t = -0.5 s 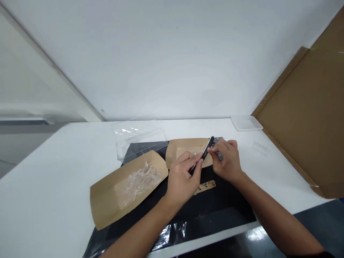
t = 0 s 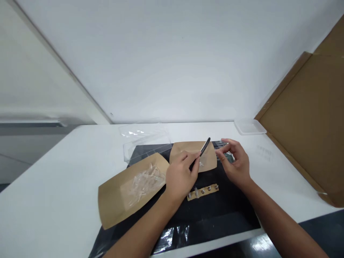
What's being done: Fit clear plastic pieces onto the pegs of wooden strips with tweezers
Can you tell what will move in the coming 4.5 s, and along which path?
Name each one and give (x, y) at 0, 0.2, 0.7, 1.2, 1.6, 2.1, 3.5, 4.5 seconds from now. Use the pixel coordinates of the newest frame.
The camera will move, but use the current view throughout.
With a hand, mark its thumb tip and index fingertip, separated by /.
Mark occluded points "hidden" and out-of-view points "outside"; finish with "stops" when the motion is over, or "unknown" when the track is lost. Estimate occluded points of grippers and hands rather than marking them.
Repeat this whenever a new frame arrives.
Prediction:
black curved nail file: (200, 153) (198, 152) (191, 149) stops
clear plastic nail tip: (216, 150) (213, 153) (208, 157) (208, 160) (209, 165) (212, 162) (200, 191) (200, 191)
left hand: (198, 158)/(201, 152) (195, 157)/(198, 154) (192, 158)/(194, 158) (207, 160)/(209, 159) (210, 162)/(210, 161) (211, 163)/(207, 162) (199, 160)/(196, 167) (199, 161)/(197, 170)
right hand: (218, 151)/(220, 144) (215, 153)/(217, 154) (209, 157)/(213, 158) (210, 161)/(212, 162) (210, 164)/(212, 165) (217, 160)/(213, 160) (205, 196)/(199, 191) (203, 196)/(200, 191)

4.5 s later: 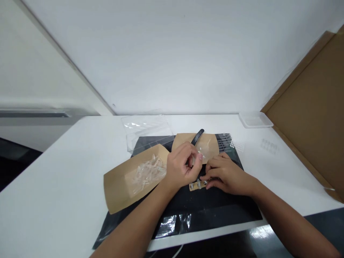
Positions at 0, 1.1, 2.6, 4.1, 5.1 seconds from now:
clear plastic nail tip: hidden hidden hidden (138, 185) (215, 152)
left hand: (201, 153)/(199, 161) (199, 159)/(199, 163) (201, 161)/(200, 162) (136, 188)/(136, 192) (214, 154)/(213, 154)
right hand: (204, 187)/(202, 182) (205, 193)/(208, 188) (208, 191)/(208, 184) (229, 148)/(243, 124) (217, 155)/(214, 150)

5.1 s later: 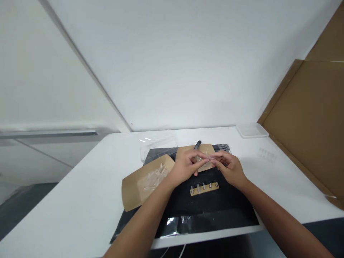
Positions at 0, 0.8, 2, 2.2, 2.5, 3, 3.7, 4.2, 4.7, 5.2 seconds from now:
black curved nail file: (195, 150) (195, 150) (195, 150) (195, 150) (195, 150) (195, 150) (195, 150) (203, 149) (206, 152) (205, 153)
clear plastic nail tip: (210, 158) (207, 158) (209, 158) (209, 158) (214, 152) (212, 156) (210, 160) (211, 155) (212, 153) (207, 157)
left hand: (209, 160)/(209, 161) (205, 162)/(207, 159) (204, 158)/(204, 158) (201, 158)/(203, 152) (179, 156)/(181, 152) (153, 175)/(158, 176) (195, 159)/(191, 160) (200, 157)/(200, 159) (204, 160)/(207, 158) (203, 161)/(206, 161)

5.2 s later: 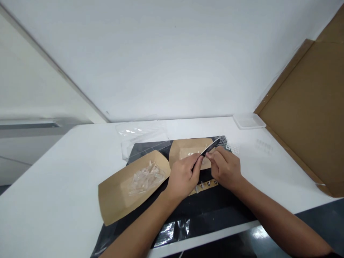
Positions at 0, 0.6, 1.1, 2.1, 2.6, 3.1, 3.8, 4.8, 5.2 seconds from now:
black curved nail file: (206, 151) (202, 151) (196, 145) (204, 151) (203, 152) (202, 155) (198, 154) (205, 153) (209, 154)
clear plastic nail tip: (206, 154) (203, 155) (206, 152) (207, 151) (206, 151) (209, 148) (206, 149) (206, 153) (206, 156)
left hand: (202, 158)/(205, 158) (201, 160)/(203, 157) (195, 156)/(197, 150) (200, 157)/(202, 154) (202, 157)/(204, 158) (202, 157)/(204, 159) (200, 157)/(202, 158) (204, 157)/(206, 155) (203, 157)/(207, 157)
right hand: (210, 153)/(210, 161) (210, 152)/(210, 159) (210, 153)/(210, 157) (211, 153)/(210, 154) (210, 152)/(210, 155) (213, 149)/(211, 154) (209, 151)/(208, 158) (209, 155)/(211, 157) (207, 159)/(207, 159)

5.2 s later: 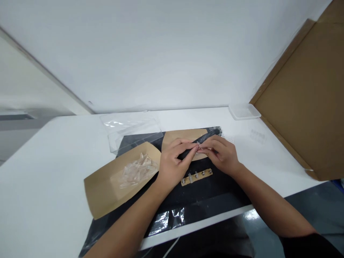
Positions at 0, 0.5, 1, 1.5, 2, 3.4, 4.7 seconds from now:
right hand: (201, 149)/(200, 149) (203, 145)/(204, 138) (202, 143)/(203, 141) (203, 142)/(203, 143) (205, 142)/(205, 144) (203, 140)/(204, 146) (201, 141)/(203, 148)

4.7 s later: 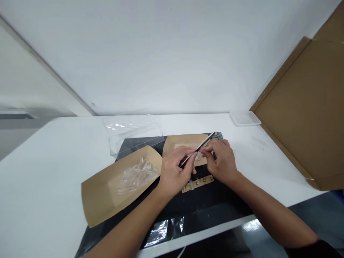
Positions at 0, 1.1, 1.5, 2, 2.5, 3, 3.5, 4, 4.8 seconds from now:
black curved nail file: (197, 149) (197, 146) (186, 141) (190, 144) stops
clear plastic nail tip: (199, 150) (204, 150) (207, 147) (206, 158) (211, 162) (209, 165) (205, 177) stops
left hand: (196, 153)/(200, 150) (193, 152)/(198, 145) (187, 146)/(188, 137) (202, 160)/(210, 153) (209, 163)/(210, 160) (206, 159)/(203, 158) (200, 160)/(199, 158) stops
right hand: (204, 147)/(206, 154) (206, 150)/(210, 146) (210, 146)/(209, 147) (206, 158)/(208, 158) (208, 173)/(211, 163) (209, 173)/(207, 165) (205, 188)/(202, 177) (204, 187)/(201, 177) (202, 187)/(204, 178)

